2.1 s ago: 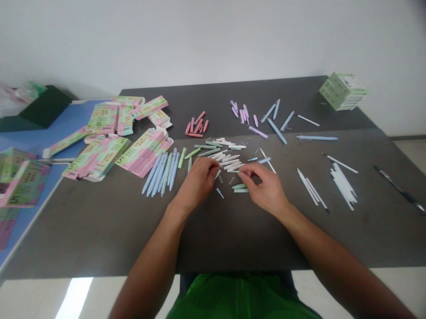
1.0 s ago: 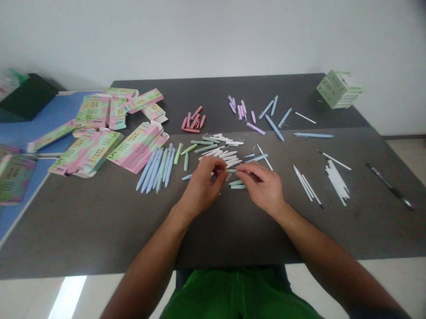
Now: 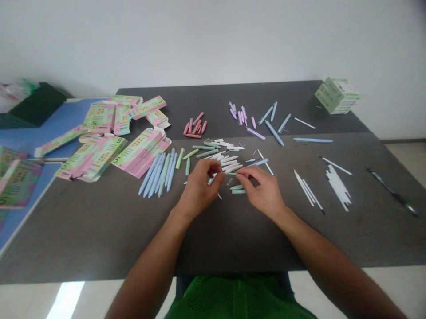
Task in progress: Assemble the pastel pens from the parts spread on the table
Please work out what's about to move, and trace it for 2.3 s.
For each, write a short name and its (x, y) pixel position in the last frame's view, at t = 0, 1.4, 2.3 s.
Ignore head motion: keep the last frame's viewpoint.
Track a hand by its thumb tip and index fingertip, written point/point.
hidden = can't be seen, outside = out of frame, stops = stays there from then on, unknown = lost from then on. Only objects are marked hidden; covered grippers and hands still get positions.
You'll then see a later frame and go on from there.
left hand: (220, 174)/(219, 168) (198, 189)/(199, 191) (226, 178)/(225, 176)

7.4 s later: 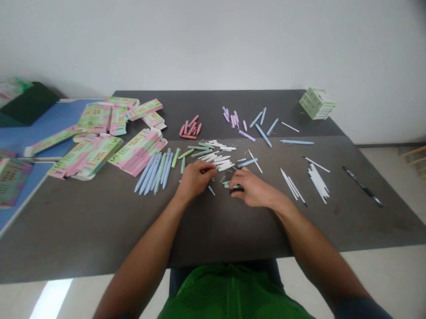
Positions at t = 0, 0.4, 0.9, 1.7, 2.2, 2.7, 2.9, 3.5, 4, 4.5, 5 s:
green pen lower barrel: (228, 183) (231, 173) stops
small green pen plunger: (209, 169) (220, 181) (233, 195) stops
white ink refill: (298, 191) (298, 191) (298, 191) (298, 191) (298, 193) (287, 186) (255, 182) hidden hidden (210, 182) hidden
left hand: (215, 170)/(217, 169) (220, 179)/(224, 180) (229, 194)/(229, 201) (229, 195)/(229, 200) (228, 190)/(230, 196) (219, 179)/(221, 183) (219, 176)/(220, 180) (217, 176)/(222, 171) (220, 173)/(222, 169) (219, 168)/(219, 168) (226, 175)/(229, 174)
right hand: (233, 194)/(232, 192) (245, 180)/(245, 182) (280, 164)/(278, 165) (299, 190)/(297, 190) (299, 191)/(299, 194) (285, 179)/(286, 183) (251, 173)/(255, 175) (243, 150)/(242, 153) (247, 153)/(244, 155) (238, 152)/(233, 148) (229, 164)/(228, 162)

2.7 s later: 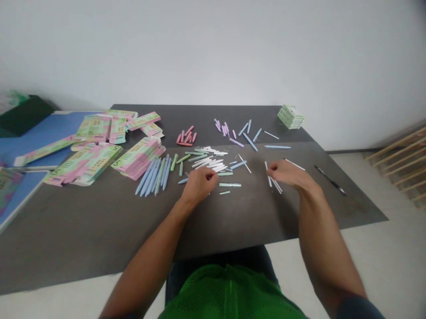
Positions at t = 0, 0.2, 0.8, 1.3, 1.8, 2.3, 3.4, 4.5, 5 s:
green pen lower barrel: (225, 174) (225, 174) (225, 174) (225, 174) (225, 174) (225, 174) (225, 174) (231, 156) (229, 157)
white ink refill: (268, 175) (243, 172) hidden hidden (211, 172) hidden (210, 179) (220, 165) (219, 166)
left hand: (215, 176)/(217, 181) (215, 175)/(216, 178) (213, 174)/(217, 170) (216, 170)/(217, 167) (215, 165)/(215, 166) (221, 171)/(223, 172) (219, 169)/(219, 168) (219, 169)/(220, 169) (220, 170)/(222, 172)
right hand: (269, 175)/(270, 178) (241, 170)/(245, 172) (234, 153)/(233, 155) (238, 157)/(235, 158) (230, 154)/(225, 151) (223, 161)/(222, 161) (228, 162)/(225, 161) (231, 156)/(230, 156) (229, 158)/(228, 157)

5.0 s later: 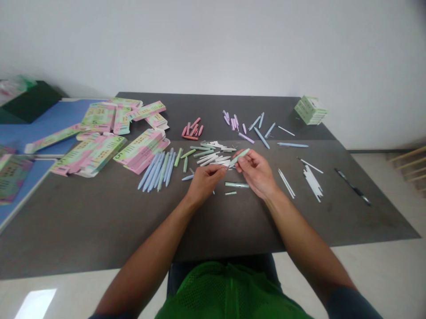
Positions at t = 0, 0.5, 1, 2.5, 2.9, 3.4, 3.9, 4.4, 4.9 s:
green pen lower barrel: (240, 157) (234, 161) (227, 167) (228, 174) (226, 179) hidden hidden hidden (221, 180)
green pen upper barrel with clip: (237, 185) (237, 185) (237, 185) (237, 185) (237, 185) (237, 185) (243, 182) (245, 177) (246, 175)
white ink refill: (228, 167) (223, 171) hidden (233, 170) (233, 174) (230, 172) (237, 170) (234, 178) (235, 180)
left hand: (227, 170)/(229, 172) (225, 175)/(230, 168) (227, 174)/(226, 166) (223, 180)/(228, 176) (227, 179)/(228, 182) (223, 176)/(224, 180) (227, 175)/(227, 176) (223, 180)/(223, 181) (232, 195)/(239, 193)
right hand: (240, 159)/(238, 157) (234, 164)/(231, 162) (222, 172)/(227, 174) (234, 167)/(231, 167) (230, 171)/(227, 172) (239, 184)/(238, 181) (247, 182)/(244, 182) (249, 178)/(246, 177) (249, 177)/(246, 176)

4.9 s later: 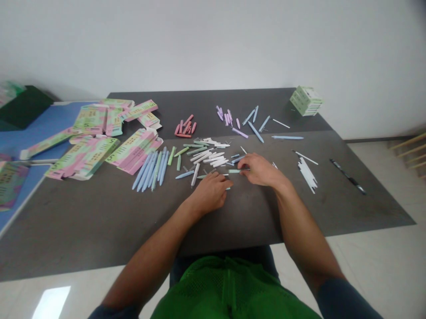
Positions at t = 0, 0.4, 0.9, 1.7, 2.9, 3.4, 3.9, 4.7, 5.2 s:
green pen lower barrel: (202, 177) (202, 177) (202, 177) (202, 177) hidden hidden hidden (210, 169) (213, 170)
green pen upper barrel with clip: (235, 171) (233, 171) (220, 171) (217, 170) (230, 159) (228, 162) stops
small green pen plunger: (228, 189) (227, 183) (207, 159) (214, 163) hidden hidden hidden hidden hidden
left hand: (225, 191)/(232, 188) (223, 183)/(231, 183) (208, 162)/(205, 159) (212, 166)/(214, 165) (206, 166)/(210, 163) (206, 168)/(209, 165) (206, 168)/(209, 166) (211, 171)/(214, 164) (215, 173)/(219, 171)
right hand: (242, 172)/(239, 171) (240, 172)/(237, 171) (227, 176)/(228, 175) (220, 175)/(222, 173) (237, 161)/(232, 159) (236, 163)/(230, 161) (234, 163)/(228, 162) (226, 167)/(223, 161) (225, 158)/(228, 159)

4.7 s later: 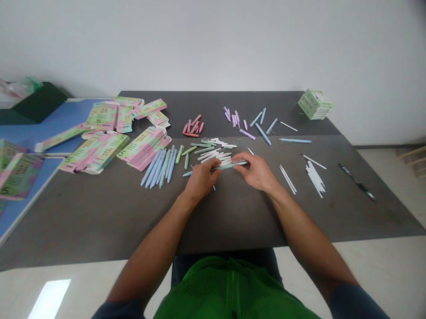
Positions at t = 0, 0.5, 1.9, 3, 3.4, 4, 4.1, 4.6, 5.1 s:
green pen lower barrel: (222, 167) (225, 168) (226, 170) (229, 177) (228, 177) (228, 177) (228, 178) stops
green pen upper barrel with clip: (238, 163) (238, 160) (233, 169) (237, 158) (237, 158) (239, 156) (238, 157) (237, 156) (236, 154)
left hand: (219, 171)/(222, 164) (224, 172)/(227, 171) (229, 172)/(231, 170) (232, 178)/(237, 176) (233, 176)/(238, 177) (236, 176)/(236, 169) (236, 177)/(233, 163) (233, 174)/(230, 167) (232, 173)/(227, 161)
right hand: (234, 167)/(232, 161) (235, 158)/(237, 159) (224, 172)/(227, 167) (239, 159)/(243, 151) (238, 159)/(243, 151) (239, 156)/(238, 150) (238, 156)/(236, 155) (236, 160)/(231, 156) (236, 160)/(231, 157)

